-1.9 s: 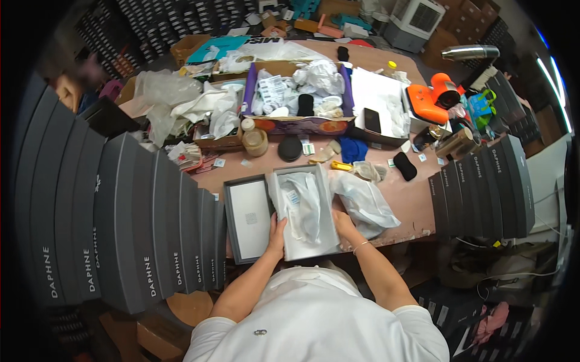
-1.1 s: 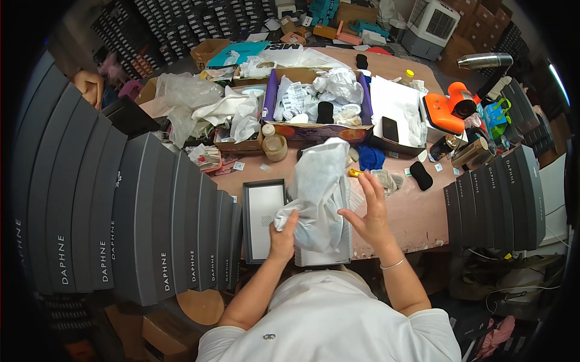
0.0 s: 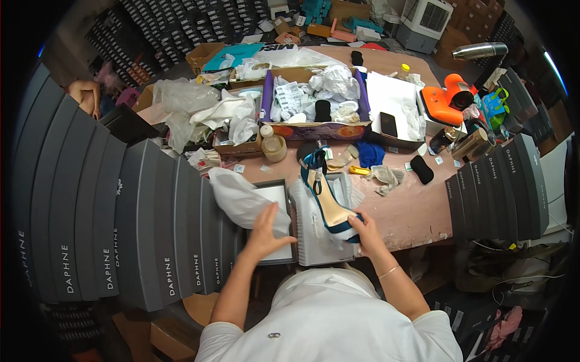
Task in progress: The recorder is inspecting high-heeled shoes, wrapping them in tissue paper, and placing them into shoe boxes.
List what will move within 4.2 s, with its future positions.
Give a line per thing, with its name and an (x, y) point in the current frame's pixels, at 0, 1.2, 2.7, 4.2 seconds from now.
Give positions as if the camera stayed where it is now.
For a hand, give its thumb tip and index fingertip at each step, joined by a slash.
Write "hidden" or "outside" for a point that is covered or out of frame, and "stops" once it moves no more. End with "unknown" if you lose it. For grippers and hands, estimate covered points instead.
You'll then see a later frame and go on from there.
teal high-heeled sandal: (326, 199) (284, 221) (277, 209) (303, 216)
white tissue shoe bag: (246, 201) (263, 179) stops
white tissue stuffing wad: hidden (296, 236) (297, 227) (309, 248)
left hand: (285, 229)/(274, 203) (292, 228)/(292, 212) (287, 221)/(281, 200) (300, 213)/(308, 208)
right hand: (349, 218)/(347, 214) (310, 255)/(305, 231) (319, 247)/(315, 243) (327, 250)/(314, 240)

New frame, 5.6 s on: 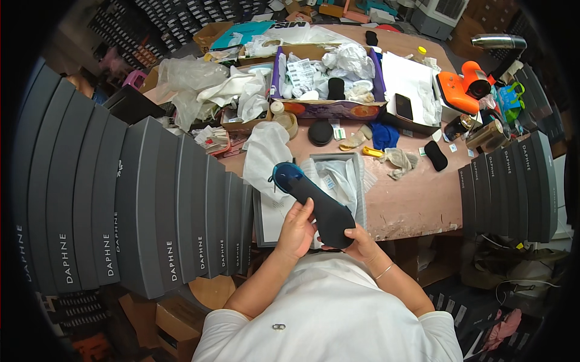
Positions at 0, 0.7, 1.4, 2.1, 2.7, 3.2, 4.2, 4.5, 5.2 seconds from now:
teal high-heeled sandal: (315, 204) (321, 191) (299, 218) (314, 236) (313, 244) (318, 238) (272, 211) (272, 197) (267, 202)
white tissue shoe bag: (337, 181) (337, 181) (337, 181) (337, 181) (337, 181) (337, 181) (337, 181) (335, 191) (345, 196)
white tissue stuffing wad: hidden hidden (333, 190) (321, 206) (325, 214) (331, 205) (277, 179) (273, 176) (259, 182)
left hand: (309, 199)/(317, 195) (330, 222)/(330, 215) (324, 224)/(326, 208) (321, 220)/(320, 189) (326, 225)/(324, 202) (314, 233)/(320, 218) (269, 214)/(278, 215) (269, 204)/(262, 192) (344, 185)/(359, 187)
right hand: (346, 230)/(327, 221) (361, 216)/(356, 180) (369, 194)/(353, 184) (314, 230)/(319, 201) (318, 238)/(312, 221) (327, 237)/(327, 214) (340, 216)/(348, 193) (344, 196)/(344, 175) (365, 182)/(365, 176)

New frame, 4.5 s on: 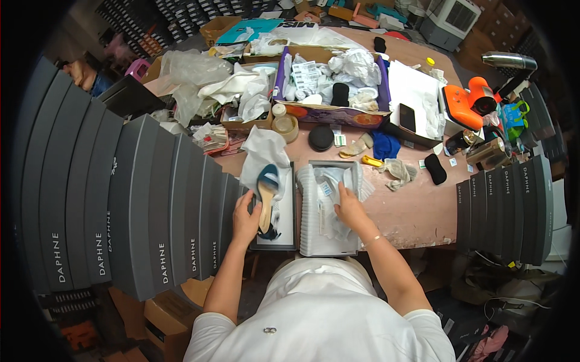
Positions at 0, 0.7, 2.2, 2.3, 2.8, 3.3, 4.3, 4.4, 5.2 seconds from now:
teal high-heeled sandal: (267, 202) (262, 206) (262, 206) (262, 206) (262, 206) (262, 206) (262, 206) (262, 206) (300, 218)
teal high-heeled sandal: hidden (350, 239) (382, 203) (352, 196) (320, 211) (316, 210) (349, 200) (356, 198) (344, 221)
white tissue shoe bag: (332, 201) (343, 210) (358, 214) (360, 203) stops
white tissue stuffing wad: (269, 179) (255, 184) (255, 184) (255, 184) (255, 184) (255, 184) hidden hidden hidden
left hand: (264, 208)/(258, 195) (341, 195)/(356, 197) (348, 213)/(344, 191) (343, 191)/(350, 185) (327, 214)/(330, 206) (313, 204)/(326, 197) (292, 216)/(299, 206) (265, 215)/(270, 201) (289, 240)/(299, 232)
right hand: (340, 204)/(341, 183) (363, 193)/(363, 187) (391, 239)/(386, 218) (358, 253)/(365, 229) (331, 235)/(337, 214) (330, 236)/(333, 215) (341, 222)/(338, 211) (345, 224)/(342, 212) (341, 240)/(336, 235)

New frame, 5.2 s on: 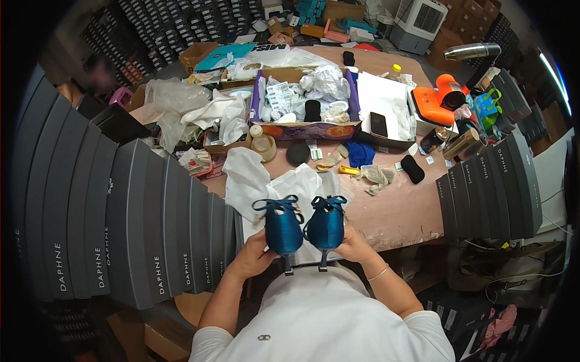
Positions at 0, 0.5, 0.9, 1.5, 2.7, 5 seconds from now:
teal high-heeled sandal: (283, 226) (281, 217) (282, 236) (261, 205) stops
teal high-heeled sandal: (325, 226) (317, 215) (314, 230) (291, 231) (374, 214) (288, 229)
white tissue shoe bag: (299, 188) (299, 188) (299, 188) (299, 188) (352, 146) (301, 220)
left hand: (275, 249)/(284, 240) (283, 237)/(292, 228) (275, 217)/(288, 213) (270, 218)/(286, 215) (329, 160)/(313, 168) (273, 219)/(275, 213)
right hand: (325, 245)/(320, 240) (321, 240)/(313, 236) (319, 220)/(302, 223) (298, 241)/(290, 227) (393, 261)/(366, 225) (320, 245)/(319, 232)

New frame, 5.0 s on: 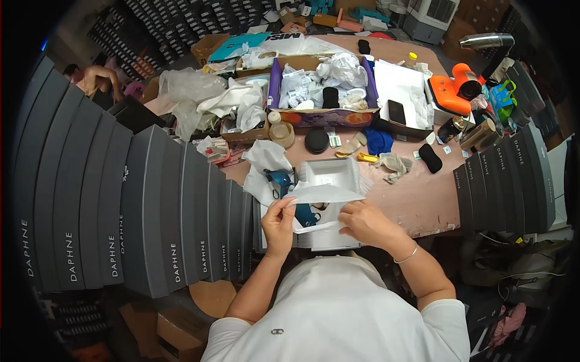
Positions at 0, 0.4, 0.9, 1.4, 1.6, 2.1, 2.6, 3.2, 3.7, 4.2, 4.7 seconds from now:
teal high-heeled sandal: (279, 186) (279, 186) (279, 186) (279, 186) (279, 186) (279, 186) (279, 186) (276, 194) (327, 199) (321, 196) (303, 201)
white tissue shoe bag: (264, 167) (264, 167) (264, 167) (264, 167) (264, 167) (264, 167) (264, 167) (264, 167) (269, 173) (268, 175) (262, 190)
white tissue shoe bag: (322, 205) (305, 211) (319, 200) (319, 211) (318, 209) hidden hidden hidden hidden hidden hidden
ribbed white foam sheet: (330, 179) (330, 179) (330, 179) (330, 179) (330, 179) (329, 200) (331, 199) stops
white tissue stuffing wad: hidden hidden hidden hidden hidden hidden hidden hidden (314, 201) (309, 190) hidden
left hand: (293, 205)/(294, 199) (260, 213)/(274, 205) (301, 223)/(311, 212) (314, 251)/(309, 246) (302, 247)/(307, 249) (335, 244)/(334, 242) (337, 229)/(331, 216) (288, 230)/(281, 217) (268, 150)/(260, 137) (255, 175)/(250, 184) (248, 215)/(249, 208)
right hand: (340, 231)/(338, 218) (324, 204)/(324, 194) (354, 217)/(353, 211) (332, 228)/(332, 213) (326, 236)/(327, 218) (324, 234)/(320, 227) (356, 232)/(358, 218) (333, 207)/(333, 193) (352, 230)/(348, 225) (355, 235)/(353, 230) (344, 189)/(326, 201)

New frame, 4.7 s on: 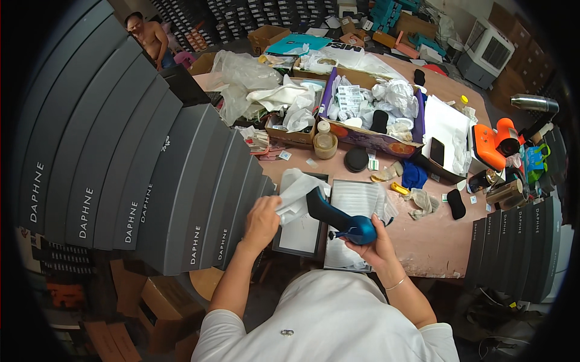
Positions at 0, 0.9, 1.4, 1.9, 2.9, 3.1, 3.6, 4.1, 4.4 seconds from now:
teal high-heeled sandal: (343, 221) (352, 238) (336, 253) stops
white tissue shoe bag: (297, 195) (313, 197) (314, 200) stops
white tissue stuffing wad: hidden hidden (324, 227) (325, 231) (309, 223) (315, 222) (320, 223) (326, 224) (322, 229)
left hand: (276, 214)/(279, 208) (288, 220)/(288, 215) (304, 204)/(306, 204) (332, 236)/(324, 218) (316, 231)/(312, 211) (315, 235)/(312, 215) (309, 235)/(314, 219) (312, 231)/(319, 220) (309, 236)/(318, 222)
right hand: (375, 215)/(354, 222) (387, 235)/(364, 237) (359, 270)/(357, 268) (338, 284)/(346, 275) (343, 280)/(353, 275) stops

